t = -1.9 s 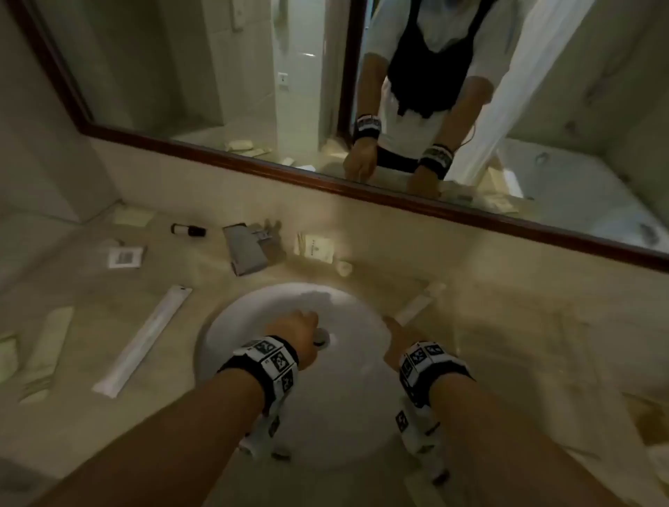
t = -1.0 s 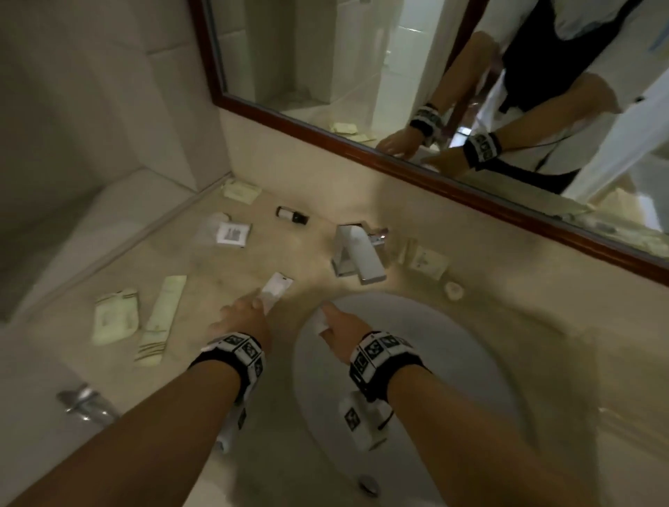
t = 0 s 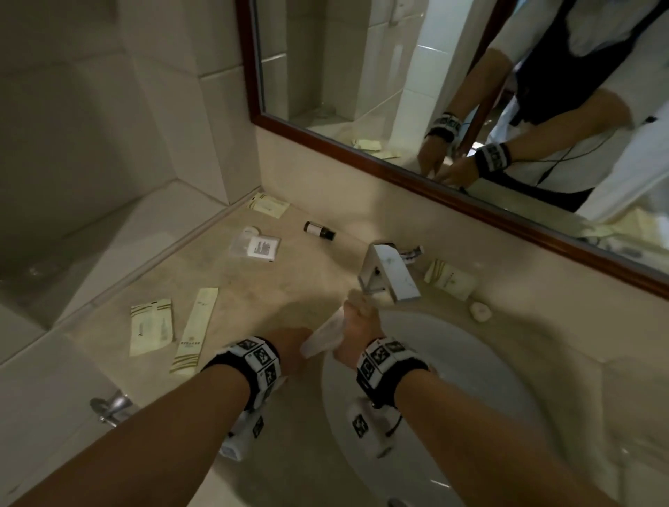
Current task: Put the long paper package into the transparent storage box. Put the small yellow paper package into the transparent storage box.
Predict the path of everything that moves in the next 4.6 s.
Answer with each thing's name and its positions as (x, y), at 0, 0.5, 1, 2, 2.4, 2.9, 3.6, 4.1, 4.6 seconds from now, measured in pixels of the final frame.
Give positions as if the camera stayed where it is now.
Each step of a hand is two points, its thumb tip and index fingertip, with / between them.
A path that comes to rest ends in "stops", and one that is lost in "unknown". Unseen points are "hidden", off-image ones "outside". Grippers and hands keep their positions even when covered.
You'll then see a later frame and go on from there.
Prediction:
long white paper package: (326, 335) (483, 416) outside outside outside outside outside stops
long white paper package: (322, 339) (490, 423) outside outside outside outside outside outside outside
left hand: (308, 356)/(306, 330) (496, 453)/(488, 414) outside outside outside outside outside outside outside
right hand: (332, 340)/(343, 302) (521, 422)/(510, 411) outside outside outside outside outside outside outside

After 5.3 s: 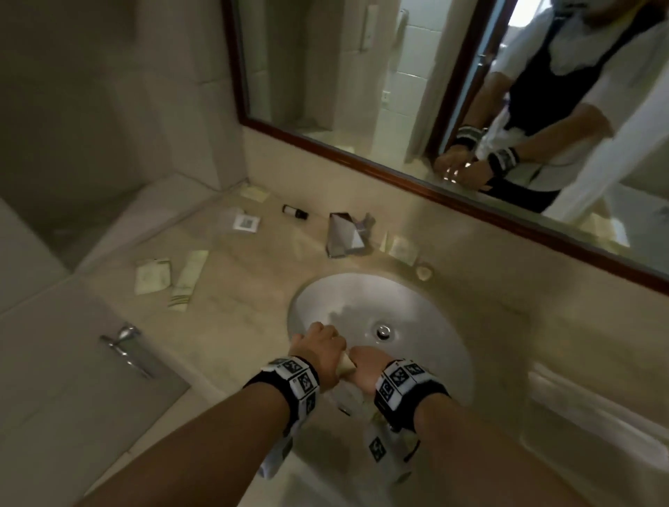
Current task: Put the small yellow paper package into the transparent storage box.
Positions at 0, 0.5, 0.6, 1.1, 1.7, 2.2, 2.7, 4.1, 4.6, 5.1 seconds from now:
long yellow paper package: (345, 364) (229, 297) (215, 290) (219, 261) (281, 281) (395, 327) (553, 404) (602, 414) (607, 419) (610, 426)
long yellow paper package: (189, 279) (189, 279) (186, 271) (223, 267) (289, 289) (396, 333) (543, 404) (592, 413) (599, 418) (603, 425)
left hand: (341, 370)/(343, 347) (199, 293)/(194, 277) (180, 292)/(176, 281) (223, 281)/(219, 283) (273, 289)/(276, 286) (375, 324)/(374, 325) (521, 387)/(516, 385) (574, 435)/(571, 425) (572, 438)/(575, 412) (566, 439)/(571, 415)
right hand: (343, 374)/(350, 381) (224, 297)/(229, 301) (214, 289)/(219, 292) (215, 281)/(220, 282) (291, 288)/(290, 274) (408, 336)/(405, 334) (570, 419)/(566, 415) (616, 441)/(603, 436) (600, 451)/(599, 447) (598, 450)/(595, 452)

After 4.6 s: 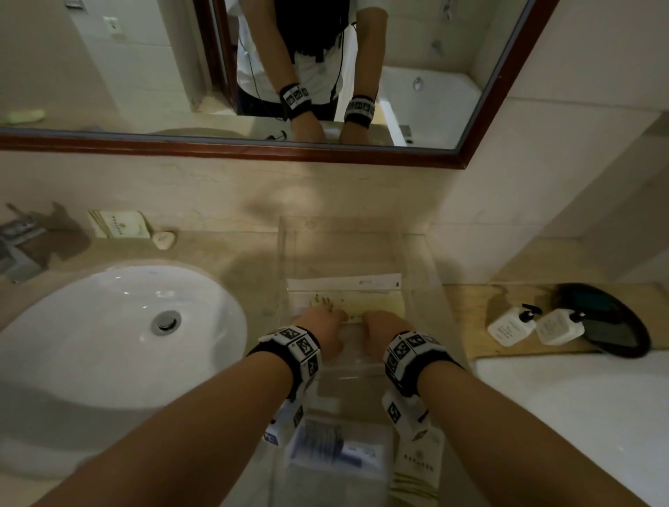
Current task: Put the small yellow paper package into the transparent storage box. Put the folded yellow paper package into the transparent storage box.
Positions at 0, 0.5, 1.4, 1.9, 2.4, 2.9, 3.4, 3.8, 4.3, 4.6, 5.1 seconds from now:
small yellow paper packet: (417, 465) (417, 465) (417, 465) (417, 465) (368, 393) (165, 315) (93, 273) (109, 273) (95, 311) outside outside
small yellow paper packet: (119, 225) (119, 225) (119, 225) (119, 225) (119, 225) (119, 225) (119, 225) (116, 222) (90, 303) outside outside
left hand: (338, 339)/(343, 311) (327, 347)/(334, 318) (271, 441)/(290, 407) (333, 443)/(346, 403) (355, 414)/(348, 368) (154, 328)/(144, 303) (72, 284)/(80, 275) (89, 282)/(93, 271) (78, 309)/(88, 294) outside outside
right hand: (364, 336)/(366, 330) (356, 339)/(356, 342) (313, 431)/(318, 425) (399, 465)/(431, 419) (360, 398)/(364, 381) (169, 315)/(176, 319) (122, 260)/(135, 258) (130, 239)/(134, 231) (102, 292)/(85, 289) (20, 319)/outside outside

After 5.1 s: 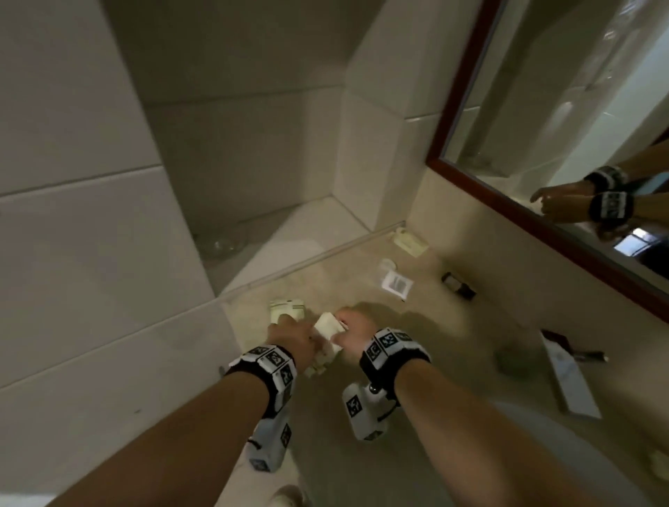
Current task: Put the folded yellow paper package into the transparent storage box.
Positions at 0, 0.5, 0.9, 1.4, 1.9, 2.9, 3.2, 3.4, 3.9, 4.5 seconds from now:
small yellow paper packet: (327, 335) (328, 272) (382, 234) (378, 225) (423, 273) (445, 425) outside outside outside outside
small yellow paper packet: (328, 330) (328, 270) (382, 233) (378, 223) (423, 271) (447, 426) outside outside outside outside
small yellow paper packet: (286, 314) (328, 277) (382, 238) (378, 228) (423, 275) (444, 424) outside outside outside outside
small yellow paper packet: (410, 243) (410, 243) (410, 243) (399, 229) (425, 274) (445, 424) outside outside outside outside
left hand: (319, 337)/(314, 321) (323, 278)/(325, 272) (379, 237)/(380, 228) (382, 226)/(381, 229) (414, 280)/(426, 258) (423, 434)/(431, 398) outside outside outside outside
right hand: (336, 337)/(334, 326) (323, 280)/(330, 270) (392, 275)/(399, 253) (405, 234)/(409, 231) (420, 282)/(447, 251) (442, 444)/(457, 425) outside outside outside outside

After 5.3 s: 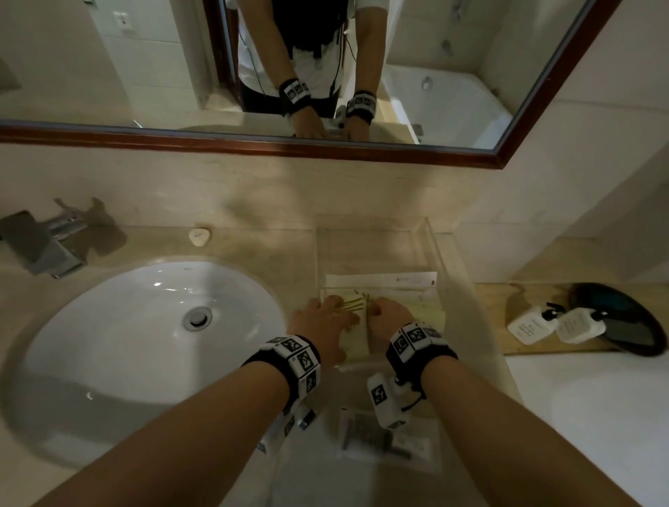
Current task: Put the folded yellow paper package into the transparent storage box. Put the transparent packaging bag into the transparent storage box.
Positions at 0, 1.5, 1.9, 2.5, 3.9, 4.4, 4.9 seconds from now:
transparent bag with dark razor: (388, 439) (397, 436) (266, 371) outside outside outside (53, 332)
transparent bag with white card: outside outside outside outside outside outside (87, 333)
left hand: (344, 351)/(358, 314) (388, 447)/(382, 438) (257, 394)/(256, 378) outside outside outside (74, 368)/(66, 343)
right hand: (369, 313)/(371, 321) (390, 450)/(390, 437) (263, 384)/(266, 380) outside outside outside (66, 364)/(66, 351)

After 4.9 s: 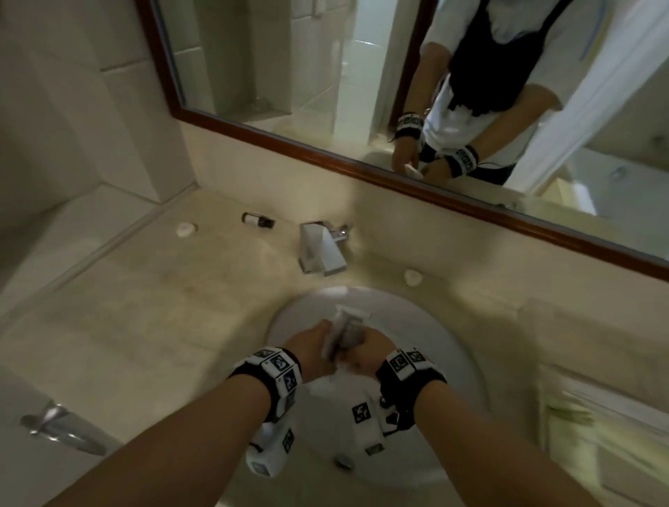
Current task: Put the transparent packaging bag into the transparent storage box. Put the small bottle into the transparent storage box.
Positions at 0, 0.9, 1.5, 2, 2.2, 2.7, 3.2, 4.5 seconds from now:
transparent bag with dark razor: (345, 332) outside outside outside outside outside outside hidden
transparent bag with white card: (345, 337) (651, 456) (664, 475) (656, 469) (659, 460) (659, 460) (659, 460) hidden
small bottle with black cap: outside outside outside outside outside outside outside (263, 334)
left hand: (343, 367)/(335, 340) (646, 460)/(648, 448) (641, 446)/(625, 445) (630, 451)/(616, 448) (637, 456)/(627, 430) (635, 498)/(639, 482) outside (241, 332)/(249, 324)
right hand: (337, 360)/(340, 349) outside/(668, 457) outside outside outside outside outside (280, 331)/(274, 327)

